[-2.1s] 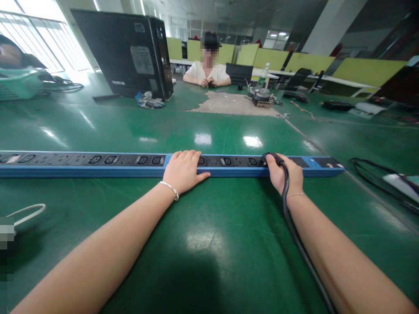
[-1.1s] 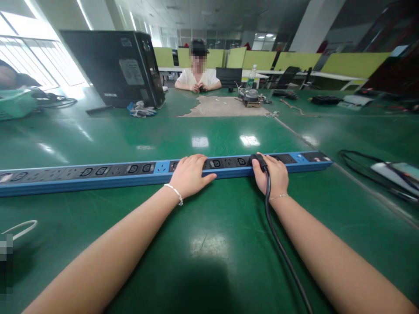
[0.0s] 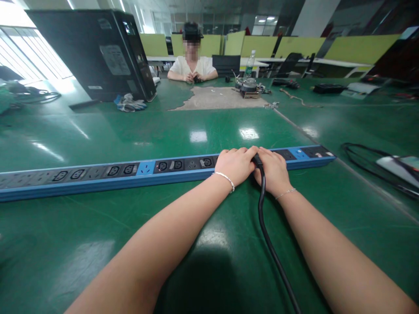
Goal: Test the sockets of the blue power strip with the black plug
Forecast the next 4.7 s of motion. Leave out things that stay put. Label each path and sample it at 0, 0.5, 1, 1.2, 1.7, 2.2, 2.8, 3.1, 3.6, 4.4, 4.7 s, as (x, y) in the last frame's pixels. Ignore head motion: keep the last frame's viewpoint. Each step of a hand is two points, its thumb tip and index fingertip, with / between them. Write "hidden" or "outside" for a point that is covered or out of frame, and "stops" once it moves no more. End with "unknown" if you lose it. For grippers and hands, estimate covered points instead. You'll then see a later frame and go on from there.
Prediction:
black plug with cable: (257, 160) (256, 160) (256, 152) (255, 155) (207, 156) (199, 153) (183, 150) (185, 152) (190, 157) stops
left hand: (254, 161)/(257, 151) (252, 160)/(256, 152) (255, 155)/(255, 143) (252, 157)/(253, 147) (211, 156)/(208, 147) (203, 157)/(204, 149) (190, 153)/(191, 148) (192, 157)/(193, 151) (194, 162)/(194, 155) stops

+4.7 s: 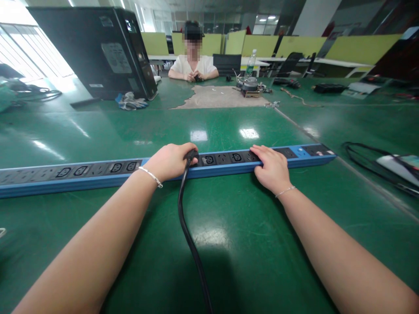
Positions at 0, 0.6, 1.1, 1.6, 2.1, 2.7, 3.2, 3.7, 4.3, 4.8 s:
black plug with cable: (192, 155) (193, 156) (193, 160) (195, 160) (195, 159) (194, 160) (193, 161) (136, 153) (143, 159) (144, 163)
left hand: (196, 159)/(196, 153) (196, 160)/(197, 153) (195, 162)/(195, 153) (197, 163)/(198, 154) (198, 164)/(198, 155) (198, 162)/(198, 154) (196, 158)/(198, 150) (145, 155)/(148, 149) (148, 165)/(151, 155) (152, 167)/(151, 157)
right hand: (259, 165)/(249, 149) (259, 166)/(249, 150) (258, 166)/(249, 150) (258, 166)/(250, 150) (256, 166)/(248, 151) (246, 170)/(237, 153) stops

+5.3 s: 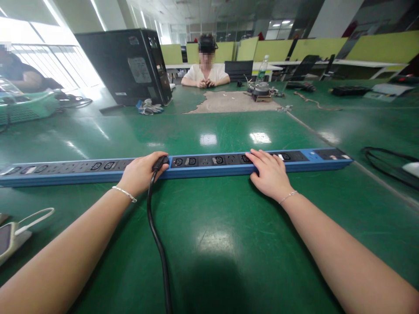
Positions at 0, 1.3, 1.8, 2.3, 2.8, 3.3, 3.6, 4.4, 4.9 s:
black plug with cable: (160, 162) (125, 153) (114, 158) (115, 159) (115, 160) (117, 161) stops
left hand: (168, 165)/(166, 156) (134, 155)/(130, 146) (121, 162)/(122, 153) (120, 163)/(121, 153) (121, 163)/(122, 154) (123, 165)/(125, 155) (124, 166)/(124, 156) stops

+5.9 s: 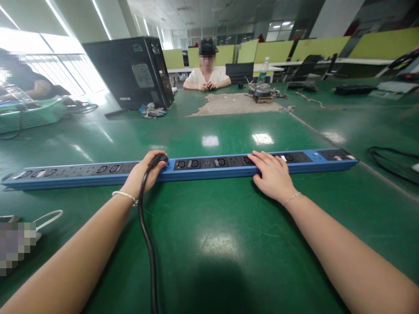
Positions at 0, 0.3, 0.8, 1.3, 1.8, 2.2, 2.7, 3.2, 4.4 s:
black plug with cable: (160, 159) (162, 162) (165, 165) (164, 165) (163, 165) (190, 158) (202, 155) (201, 157) (209, 159)
left hand: (166, 162)/(165, 153) (167, 165)/(166, 156) (171, 167)/(170, 159) (170, 167)/(169, 159) (167, 165)/(165, 156) (196, 161)/(195, 152) (207, 158)/(206, 152) (205, 160)/(205, 154) (213, 161)/(208, 156)

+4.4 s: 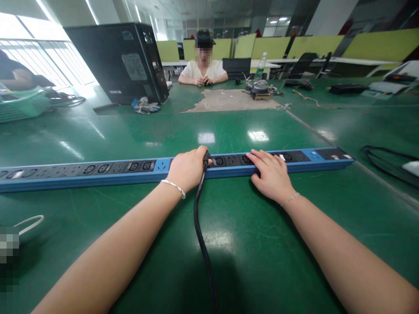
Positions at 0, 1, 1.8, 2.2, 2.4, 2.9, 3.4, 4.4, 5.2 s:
black plug with cable: (206, 158) (206, 161) (202, 161) (206, 162) (206, 160) (204, 159) (267, 151) (265, 156) (267, 157)
left hand: (210, 161)/(205, 155) (211, 165)/(207, 154) (200, 163)/(200, 161) (201, 164)/(200, 160) (202, 164)/(200, 160) (203, 165)/(199, 161) (213, 175)/(200, 159) stops
right hand: (256, 172)/(247, 155) (242, 171)/(234, 156) (201, 164)/(199, 157) (200, 161)/(200, 155) (200, 160)/(201, 155) (199, 158)/(199, 152) (268, 147)/(262, 147) (261, 158)/(259, 148) (260, 157)/(260, 149)

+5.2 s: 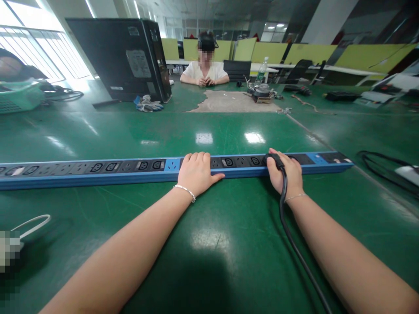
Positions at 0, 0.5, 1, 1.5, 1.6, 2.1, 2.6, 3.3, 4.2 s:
black plug with cable: (275, 160) (276, 159) (300, 155) (302, 155) (302, 155) (299, 153) (299, 153) stops
right hand: (269, 159)/(268, 152) (271, 158)/(268, 152) (299, 154)/(294, 151) (303, 154)/(298, 150) (302, 154)/(299, 150) (294, 154)/(297, 147) (296, 153)/(296, 148) stops

